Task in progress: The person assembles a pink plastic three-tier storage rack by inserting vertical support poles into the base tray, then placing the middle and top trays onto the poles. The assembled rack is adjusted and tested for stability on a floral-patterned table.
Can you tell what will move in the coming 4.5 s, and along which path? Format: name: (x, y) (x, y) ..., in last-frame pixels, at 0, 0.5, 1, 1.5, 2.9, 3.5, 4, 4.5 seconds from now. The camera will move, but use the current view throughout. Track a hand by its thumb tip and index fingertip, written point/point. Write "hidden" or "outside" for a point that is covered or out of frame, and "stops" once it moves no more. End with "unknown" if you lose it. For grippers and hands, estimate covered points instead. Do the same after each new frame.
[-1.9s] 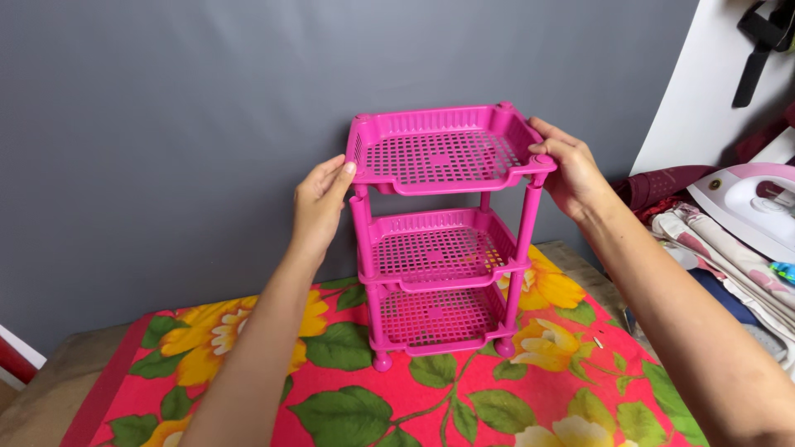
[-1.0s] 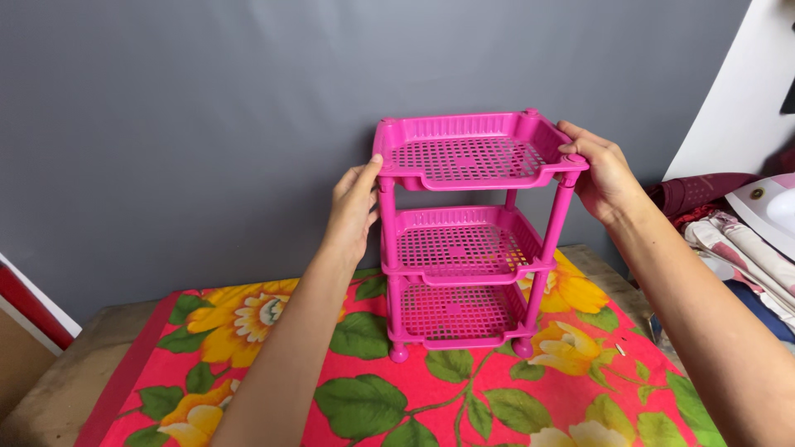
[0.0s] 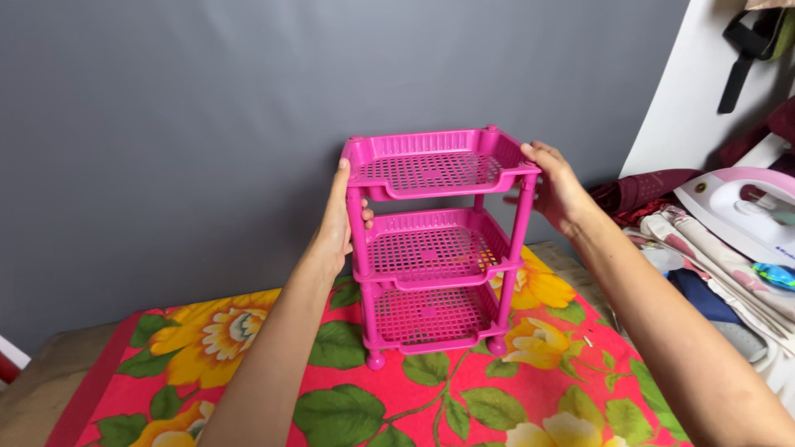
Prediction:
pink plastic three-tier rack: (432, 243) (434, 240) (436, 242) (426, 247) (436, 241) (400, 245) stops
left hand: (342, 162)/(366, 203) (350, 160)/(366, 206) (352, 167)/(362, 211) (344, 174)/(353, 219) (440, 243)/(432, 228) (342, 236)/(365, 253) (340, 237)/(368, 261) (357, 247)/(369, 263)
right hand: (530, 147)/(526, 153) (534, 149)/(524, 157) (534, 154)/(513, 184) (523, 161)/(517, 191) (573, 155)/(564, 162) (476, 150)/(453, 186) (479, 146)/(467, 184) (477, 148)/(468, 182)

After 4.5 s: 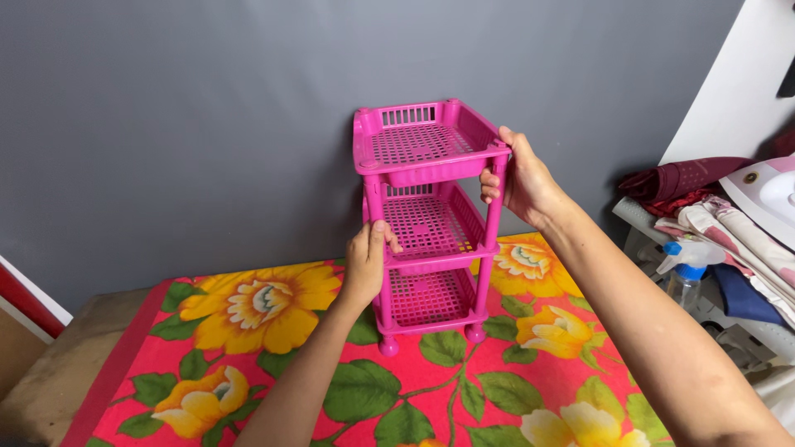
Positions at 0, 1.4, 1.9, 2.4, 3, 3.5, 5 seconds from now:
pink plastic three-tier rack: (425, 223) (427, 224) (442, 212) (435, 223) (447, 228) (444, 228) (478, 227)
left hand: (379, 222)/(390, 239) (374, 234)/(391, 242) (404, 254)/(372, 240) (421, 244)/(367, 221) (403, 260)/(379, 211) (348, 180)/(373, 181) (432, 222)/(444, 214)
right hand: (504, 126)/(494, 161) (513, 139)/(509, 186) (522, 143)/(513, 149) (469, 178)/(466, 172) (577, 129)/(533, 160) (550, 131)/(527, 169) (446, 203)/(467, 180)

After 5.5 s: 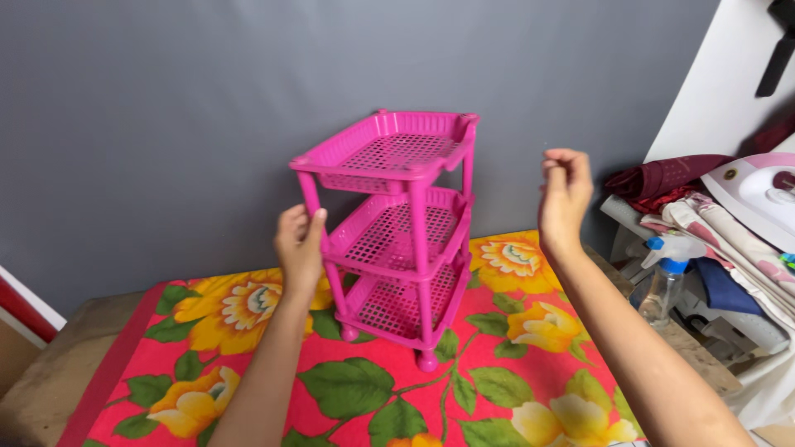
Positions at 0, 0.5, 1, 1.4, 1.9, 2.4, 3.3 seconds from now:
pink plastic three-tier rack: (397, 231) (395, 232) (429, 233) (426, 226) stops
left hand: (322, 215)/(311, 207) (318, 232)/(310, 227) (364, 258)/(353, 224) (358, 240)/(347, 212) (362, 244)/(349, 218) (370, 243)/(344, 211) (394, 238)/(363, 201)
right hand: (552, 164)/(549, 157) (466, 186)/(477, 161) (511, 195)/(521, 187) (503, 208)/(516, 200) (502, 204)/(514, 197) (509, 203)/(530, 183) (524, 186)/(521, 160)

